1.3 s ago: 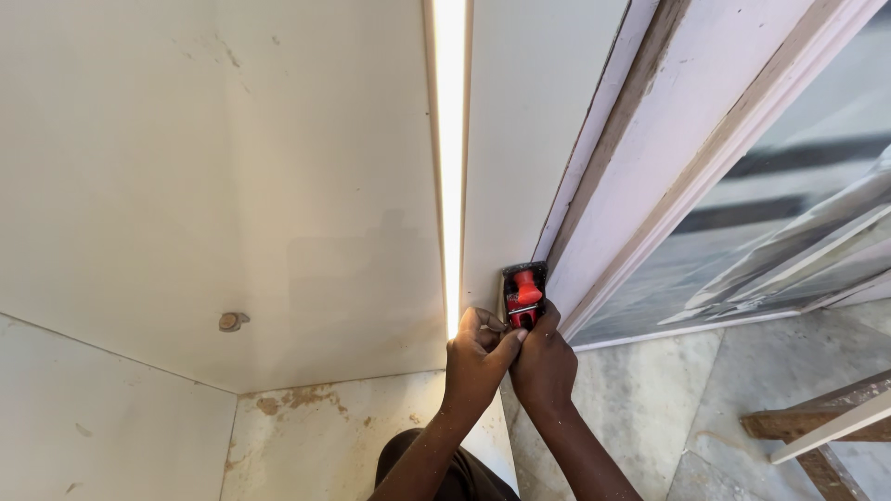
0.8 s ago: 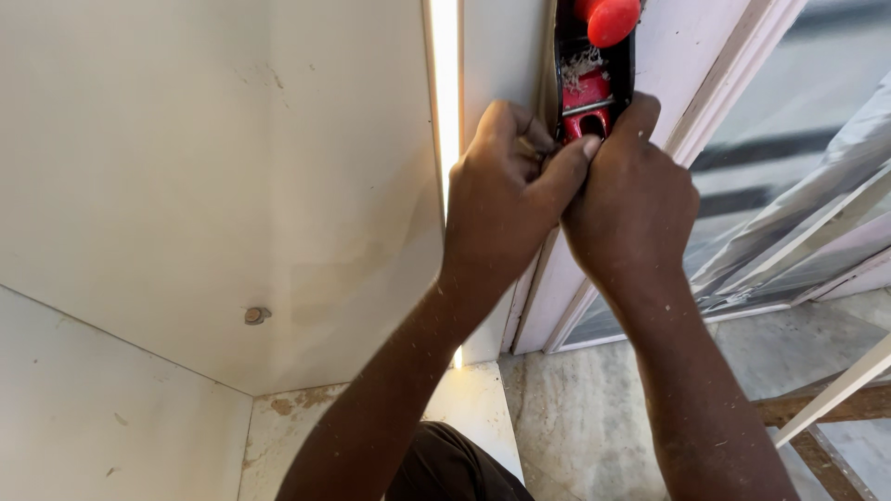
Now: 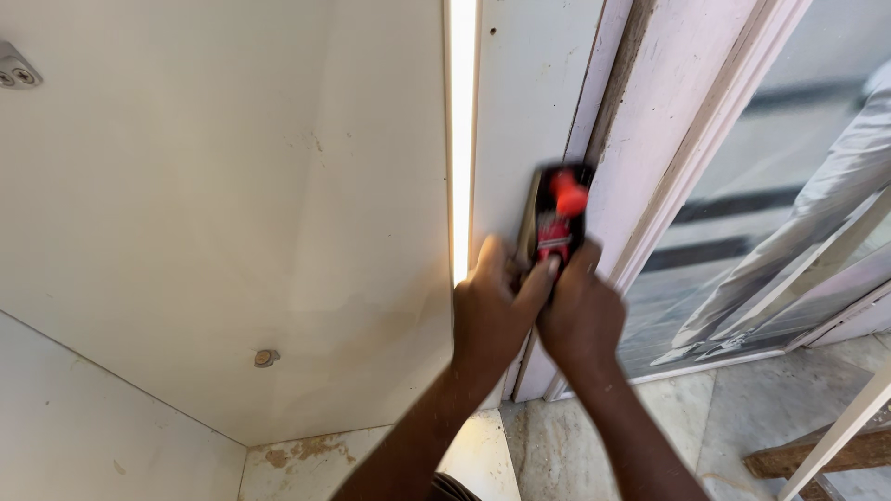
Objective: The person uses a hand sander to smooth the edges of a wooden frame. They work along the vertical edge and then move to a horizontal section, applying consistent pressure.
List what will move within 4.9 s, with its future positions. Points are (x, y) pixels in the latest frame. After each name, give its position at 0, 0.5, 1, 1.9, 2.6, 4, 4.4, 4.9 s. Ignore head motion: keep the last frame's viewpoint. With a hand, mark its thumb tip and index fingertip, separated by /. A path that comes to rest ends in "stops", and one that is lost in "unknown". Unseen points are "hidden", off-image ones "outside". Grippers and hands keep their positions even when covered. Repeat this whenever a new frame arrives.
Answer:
red and black hand plane: (557, 231) (577, 168) (559, 220) outside outside outside (565, 453) (589, 217)
left hand: (550, 263)/(516, 272) (568, 243)/(532, 223) (546, 268)/(526, 259) (552, 446)/(568, 440) outside/(594, 471) outside/(550, 496) outside/(537, 456) (514, 235)/(546, 193)
right hand: (541, 266)/(579, 250) (553, 223)/(611, 194) (531, 259)/(587, 228) outside outside outside (554, 447)/(588, 423) (547, 216)/(604, 195)

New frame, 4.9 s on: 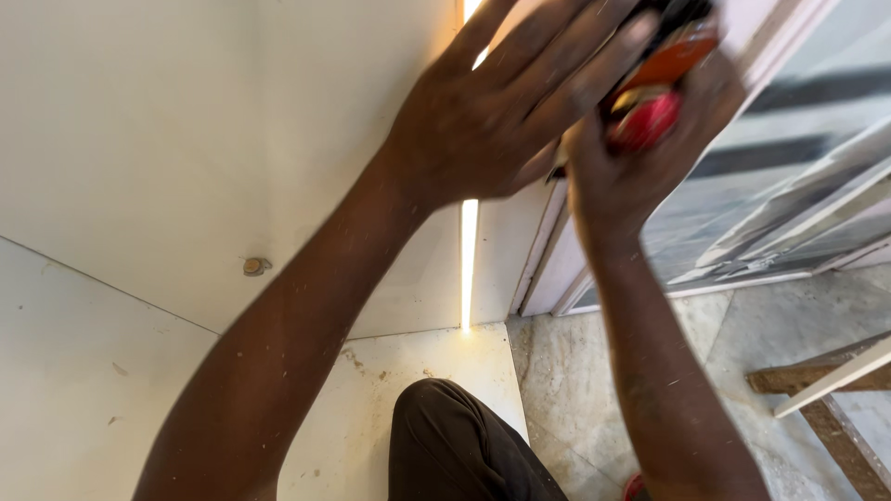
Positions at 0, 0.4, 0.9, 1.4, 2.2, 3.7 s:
red and black hand plane: (649, 86) (638, 48) (568, 177) (662, 4) outside outside
left hand: (542, 115)/(595, 44) (540, 58)/(584, 8) (531, 164)/(571, 121) (555, 55)/outside unknown
right hand: (586, 91)/(674, 53) (607, 48)/(667, 0) (544, 167)/(613, 126) (578, 64)/outside outside (590, 15)/outside

